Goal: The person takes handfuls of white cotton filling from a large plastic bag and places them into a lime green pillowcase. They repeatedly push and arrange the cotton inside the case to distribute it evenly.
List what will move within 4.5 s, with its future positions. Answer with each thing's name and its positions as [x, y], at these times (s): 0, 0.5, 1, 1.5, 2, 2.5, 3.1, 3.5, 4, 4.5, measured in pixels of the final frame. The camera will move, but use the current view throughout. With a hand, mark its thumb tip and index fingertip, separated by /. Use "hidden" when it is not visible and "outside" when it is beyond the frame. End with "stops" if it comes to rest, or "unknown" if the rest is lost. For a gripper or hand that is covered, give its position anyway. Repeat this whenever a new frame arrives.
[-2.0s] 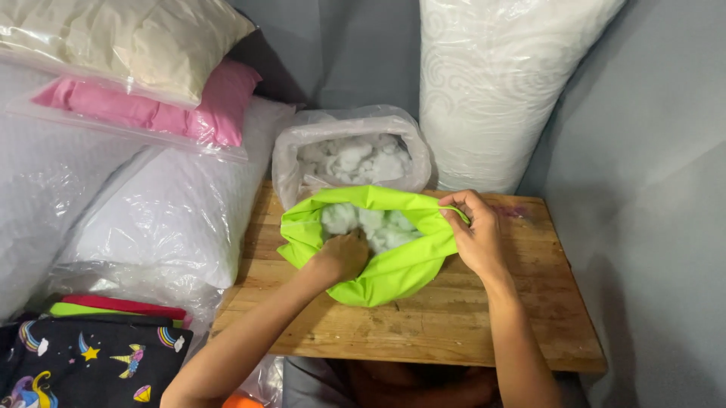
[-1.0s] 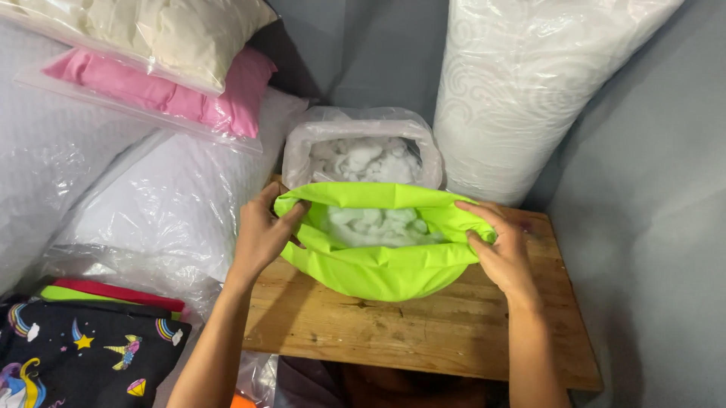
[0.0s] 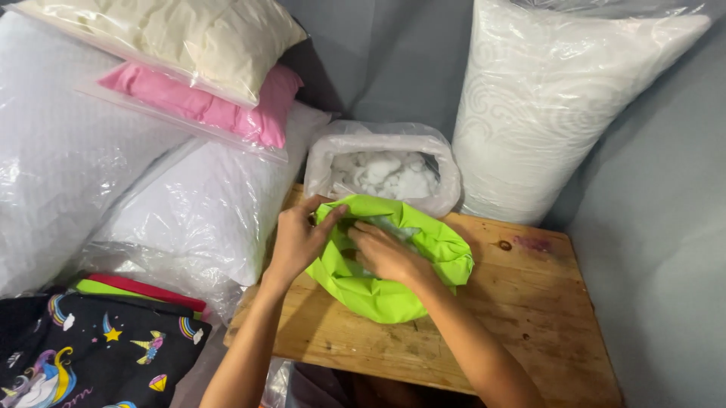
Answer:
left hand: [344, 212]/[338, 210] [337, 213]/[324, 205] [324, 183]/[331, 187] [340, 202]/[346, 202] [338, 194]/[340, 201] [332, 193]/[337, 200] stops
right hand: [355, 255]/[346, 237] [365, 245]/[359, 231] [460, 236]/[456, 230] [466, 248]/[468, 239] [411, 179]/[408, 179] [394, 173]/[391, 170] [414, 179]/[407, 174] [393, 167]/[385, 161] [330, 174]/[347, 169] [363, 174]/[355, 167]

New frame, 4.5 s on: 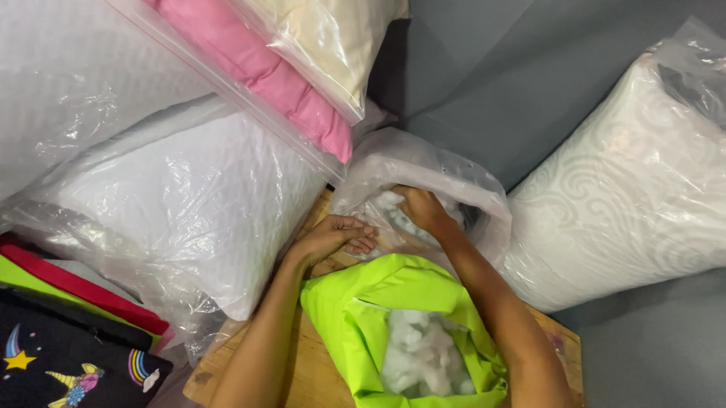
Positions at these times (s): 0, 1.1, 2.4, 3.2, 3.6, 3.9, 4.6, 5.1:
lime green pillowcase: [406, 337] [406, 337] [406, 337] [406, 337] [406, 337] [406, 356] [417, 330] [410, 329]
small handful of white cotton: hidden hidden [421, 212] [491, 226] [561, 289] [513, 328] hidden hidden
left hand: [376, 228]/[376, 236] [378, 232]/[376, 239] [415, 217]/[416, 207] [419, 230]/[423, 210] [473, 253]/[438, 258] [450, 321]/[437, 278] [476, 262]/[470, 260] [472, 260]/[464, 259]
right hand: [400, 204]/[392, 190] [417, 236]/[424, 215] [431, 220]/[424, 206] [468, 226]/[471, 233] [532, 262]/[530, 249] [489, 325]/[528, 299] [435, 323]/[441, 293] [436, 317]/[443, 295]

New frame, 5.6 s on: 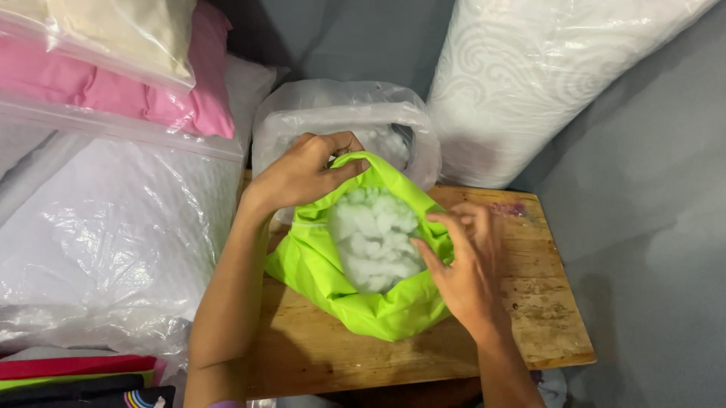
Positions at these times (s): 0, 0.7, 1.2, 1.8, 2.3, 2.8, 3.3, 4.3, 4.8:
lime green pillowcase: [365, 249] [370, 252] [371, 260] [354, 271] [356, 271] [355, 267] stops
left hand: [361, 164]/[360, 168] [350, 175]/[326, 200] [379, 215]/[367, 166] [346, 250]/[317, 212] [331, 242]/[331, 192] [335, 239]/[322, 194] [334, 230]/[307, 203] [332, 218]/[296, 207] [331, 219]/[303, 203]
right hand: [414, 240]/[432, 209] [447, 205]/[446, 207] [425, 253]/[469, 220] [437, 198]/[431, 182] [371, 140]/[368, 135] [363, 140]/[366, 134] [368, 131]/[367, 148] [378, 133]/[379, 128] [401, 126]/[400, 116]

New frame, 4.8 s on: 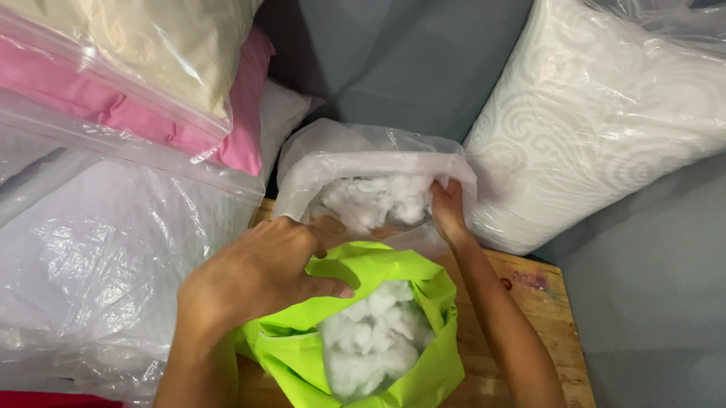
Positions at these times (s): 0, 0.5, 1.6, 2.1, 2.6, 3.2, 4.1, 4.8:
large handful of white cotton: hidden hidden [372, 204] [357, 192] [365, 179] [365, 200] [372, 187] [427, 314]
left hand: [349, 292]/[320, 265] [333, 269]/[312, 215] [355, 231]/[372, 192] [331, 190]/[335, 185] [335, 170]/[338, 158] [350, 205]/[370, 178] [367, 202]/[369, 176] [408, 343]/[411, 298]
right hand: [430, 179]/[430, 168] [416, 184]/[414, 180] [393, 187]/[391, 190] [367, 218]/[383, 198] [391, 202]/[402, 179] [367, 210]/[370, 185] [391, 202]/[406, 176] [435, 337]/[469, 299]

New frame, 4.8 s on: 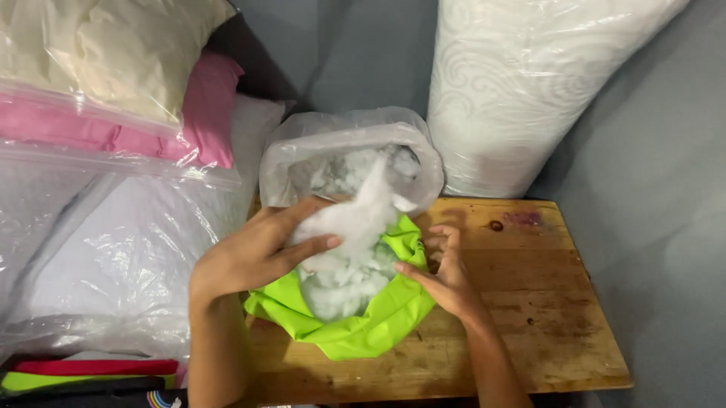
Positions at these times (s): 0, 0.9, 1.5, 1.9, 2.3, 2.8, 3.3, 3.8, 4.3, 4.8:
lime green pillowcase: [346, 289] [348, 267] [351, 269] [351, 262] [355, 262] [360, 270] [397, 262] [404, 288] [397, 273] [397, 273]
large handful of white cotton: [349, 224] [388, 243] hidden hidden hidden hidden hidden hidden hidden hidden
left hand: [333, 245]/[339, 217] [394, 242]/[392, 226] [423, 282]/[417, 269] [412, 266]/[399, 261] [378, 278]/[359, 265] [318, 252]/[278, 218] [297, 257]/[287, 251] [324, 276]/[307, 300] [318, 193]/[315, 216] [334, 209]/[335, 208]
right hand: [402, 265]/[431, 230] [429, 250]/[451, 244] [430, 249]/[448, 248] [435, 251]/[453, 251] [438, 248]/[455, 249] [424, 262]/[454, 242] [505, 234]/[519, 224] [519, 281]/[525, 263] [506, 288]/[500, 287] [419, 190]/[418, 185]

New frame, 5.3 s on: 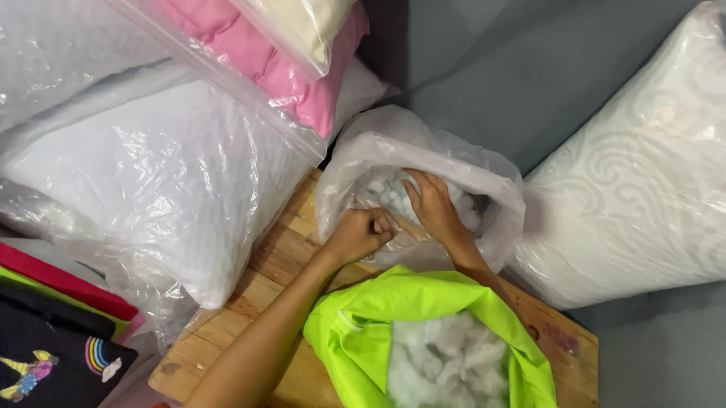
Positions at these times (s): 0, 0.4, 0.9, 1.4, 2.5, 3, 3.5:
right hand: [406, 182]/[405, 174] [402, 171]/[406, 169] [406, 173]/[405, 169] [431, 188]/[427, 188] [633, 344]/[639, 331] [524, 272]/[517, 260] [435, 197]/[446, 182]

